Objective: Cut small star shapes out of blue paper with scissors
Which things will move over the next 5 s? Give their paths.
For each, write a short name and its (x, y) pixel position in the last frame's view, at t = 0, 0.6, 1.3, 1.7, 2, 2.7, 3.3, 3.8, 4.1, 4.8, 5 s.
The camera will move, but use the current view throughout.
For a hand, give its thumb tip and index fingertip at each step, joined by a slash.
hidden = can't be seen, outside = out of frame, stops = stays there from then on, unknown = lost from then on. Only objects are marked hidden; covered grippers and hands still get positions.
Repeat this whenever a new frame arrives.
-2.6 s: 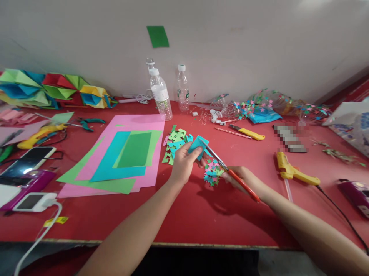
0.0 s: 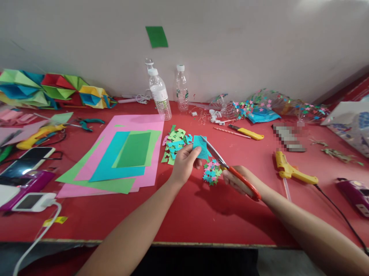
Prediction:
small blue paper piece: (200, 147) (193, 140) (190, 142) (190, 142) (191, 141) (191, 141) (195, 142) (195, 142) (195, 142) (194, 137) (192, 137)
left hand: (201, 147)/(199, 158) (199, 144)/(192, 151) (195, 144)/(188, 152) (195, 144)/(190, 148) (195, 144)/(186, 150) (194, 143)/(189, 151) (201, 145)/(200, 154) (201, 145)/(199, 156) (201, 145)/(199, 155) (194, 141)/(193, 149) (196, 143)/(196, 149)
right hand: (219, 171)/(229, 184) (217, 173)/(228, 184) (218, 177)/(226, 187) (217, 176)/(228, 186) (217, 178)/(229, 186) (216, 173)/(227, 185) (218, 173)/(222, 187) (216, 171)/(225, 186) stops

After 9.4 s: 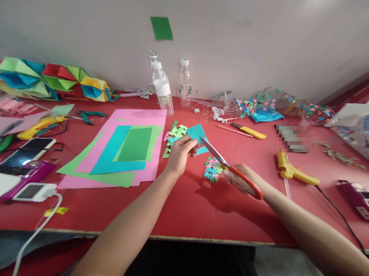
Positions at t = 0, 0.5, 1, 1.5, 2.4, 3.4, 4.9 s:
small blue paper piece: (197, 134) (200, 131) (202, 131) (203, 134) (204, 136) (205, 138) (203, 133)

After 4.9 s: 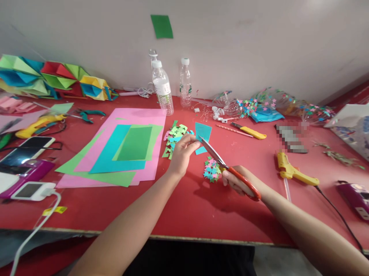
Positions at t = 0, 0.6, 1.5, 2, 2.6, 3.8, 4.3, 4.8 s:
small blue paper piece: (203, 133) (201, 134) (203, 133) (204, 134) (203, 143) (202, 136) (202, 145) (204, 139)

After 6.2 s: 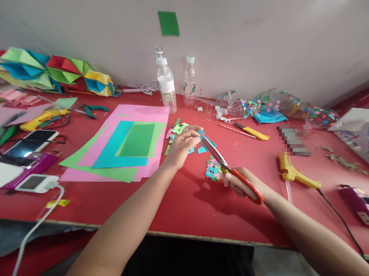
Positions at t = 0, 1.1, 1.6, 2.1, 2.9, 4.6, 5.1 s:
red-handled scissors: (229, 169) (230, 169) (230, 168) (229, 168) (229, 168) (244, 153) (240, 155)
small blue paper piece: (207, 142) (202, 141) (202, 141) (211, 140) (211, 142) (226, 159) (219, 163)
left hand: (199, 139)/(200, 141) (199, 141)/(198, 145) (199, 140)/(198, 144) (202, 139)/(201, 141) (202, 141)/(200, 143) (222, 161)/(218, 158) (222, 160)/(219, 158)
right hand: (222, 174)/(228, 187) (220, 175)/(233, 185) (219, 175)/(233, 185) (223, 171)/(229, 186) (221, 171)/(229, 185) (230, 162)/(240, 174) (227, 165)/(230, 170)

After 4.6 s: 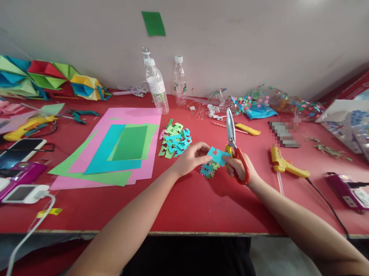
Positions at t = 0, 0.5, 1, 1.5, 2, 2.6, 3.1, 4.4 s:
red-handled scissors: (235, 149) (231, 151) (226, 156) (220, 161) stops
small blue paper piece: (219, 156) (212, 160) (195, 139) (185, 130) (186, 130) (185, 129) (185, 130) (191, 139)
left hand: (214, 158)/(211, 155) (213, 157)/(211, 155) (202, 142)/(204, 152) (191, 136)/(190, 142) (192, 136)/(191, 145) (192, 136)/(186, 146) (191, 137)/(189, 145) (198, 138)/(199, 149)
right hand: (223, 159)/(232, 169) (219, 161)/(223, 166) (216, 164)/(227, 172) (212, 173)/(222, 176) (212, 170)/(226, 177) (212, 169)/(225, 177) (212, 169)/(224, 176) (215, 168)/(218, 182)

